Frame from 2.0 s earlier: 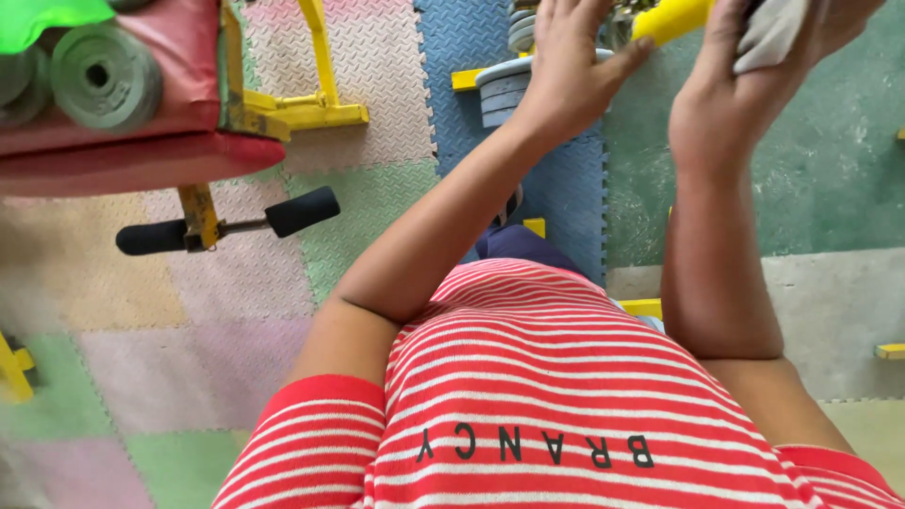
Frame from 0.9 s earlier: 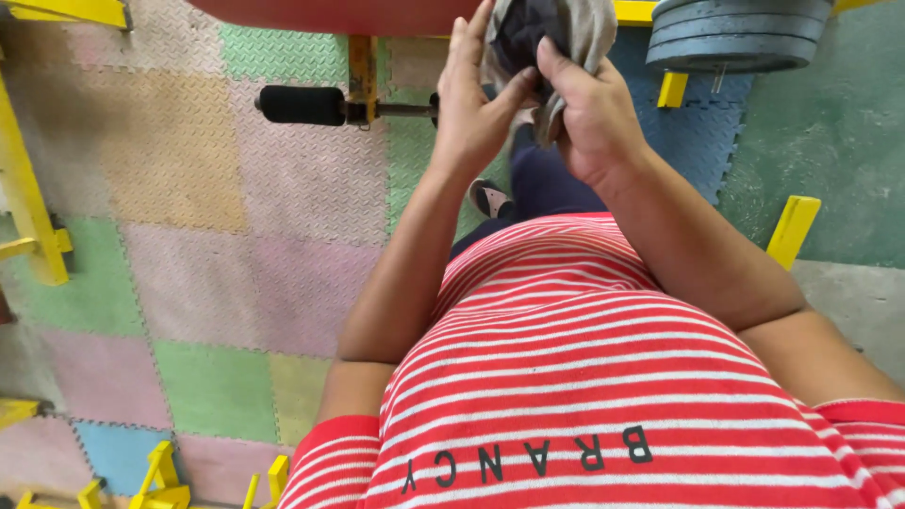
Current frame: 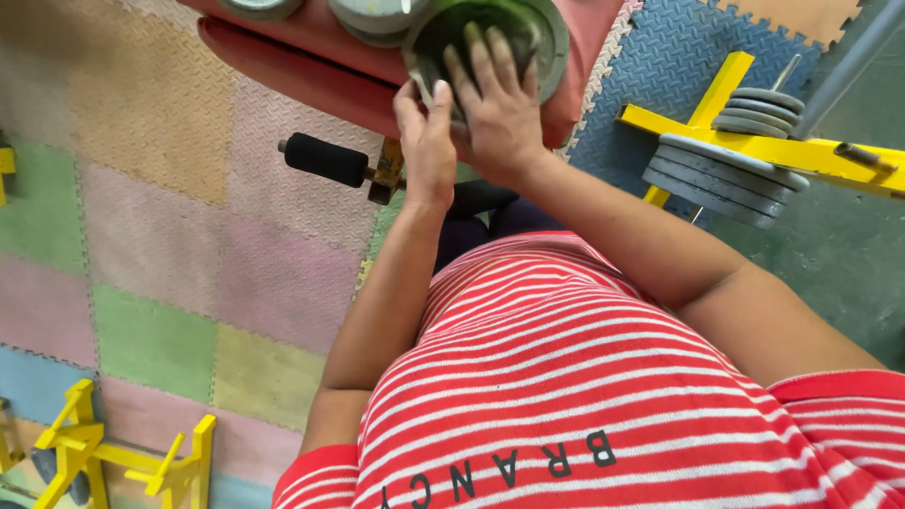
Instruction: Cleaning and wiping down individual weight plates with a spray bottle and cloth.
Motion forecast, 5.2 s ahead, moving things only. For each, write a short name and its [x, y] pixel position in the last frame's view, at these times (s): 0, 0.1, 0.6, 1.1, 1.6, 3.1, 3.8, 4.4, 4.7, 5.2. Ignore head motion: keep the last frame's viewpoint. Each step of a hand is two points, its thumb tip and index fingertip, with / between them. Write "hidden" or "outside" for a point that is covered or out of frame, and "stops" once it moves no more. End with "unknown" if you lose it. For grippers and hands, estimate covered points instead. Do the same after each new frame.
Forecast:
grey cleaning cloth: [474, 49] [472, 75] [510, 46] [575, 55] [577, 96] [497, 153] [497, 158] [530, 147] [518, 166] [514, 124]
green spray bottle: outside outside outside outside hidden [557, 203] [550, 212] [579, 200] [573, 219] [554, 189]
left hand: [439, 89]/[425, 76] [430, 80]/[419, 70] [461, 68]/[429, 53] outside [550, 55]/[533, 78] [485, 107]/[497, 89] [463, 121]/[469, 92] [456, 110]/[459, 81] [464, 109]/[469, 82] [497, 156]/[501, 94]
right hand: [453, 117]/[464, 45] [465, 146]/[460, 79] [512, 109]/[508, 42] [592, 27]/[572, 12] [570, 103]/[583, 111] [518, 192]/[528, 101] [501, 193]/[497, 135] [540, 166]/[547, 119] [526, 203]/[530, 142] [497, 166]/[508, 91]

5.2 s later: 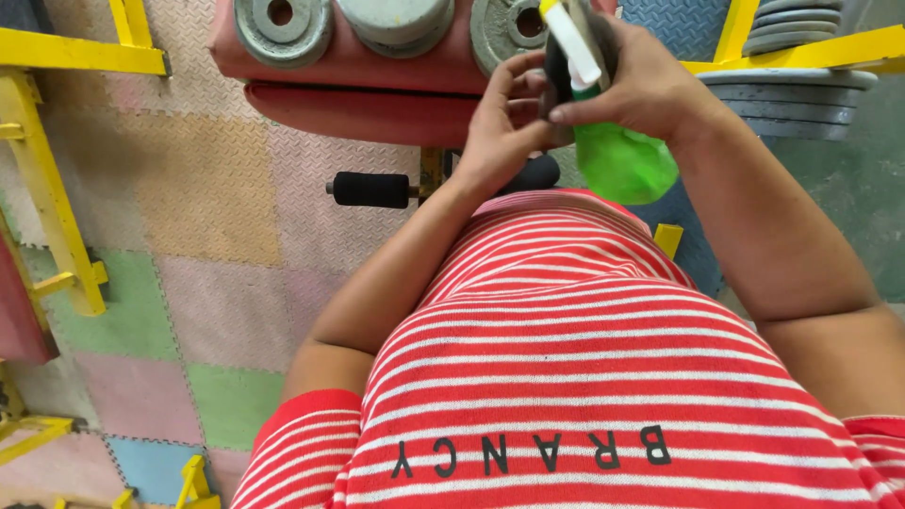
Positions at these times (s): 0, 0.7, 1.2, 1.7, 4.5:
grey cleaning cloth: [563, 78] outside [516, 40] [516, 20] hidden
green spray bottle: [612, 139] [459, 111] [483, 120] [481, 135] [518, 125]
left hand: [549, 119]/[537, 60] [483, 110]/[411, 38] [498, 123]/[438, 44] [500, 138]/[444, 62] [542, 144]/[501, 54]
right hand: [556, 123]/[548, 49] outside [503, 116]/[482, 64] [531, 42]/outside unknown

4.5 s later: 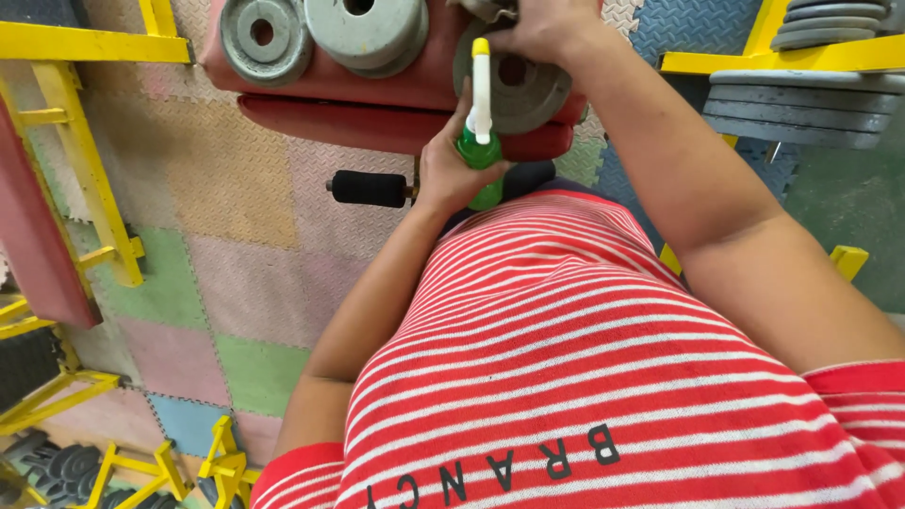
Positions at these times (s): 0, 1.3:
green spray bottle: [481, 148] [424, 145]
left hand: [505, 167]/[463, 80] [451, 140]/[420, 105]

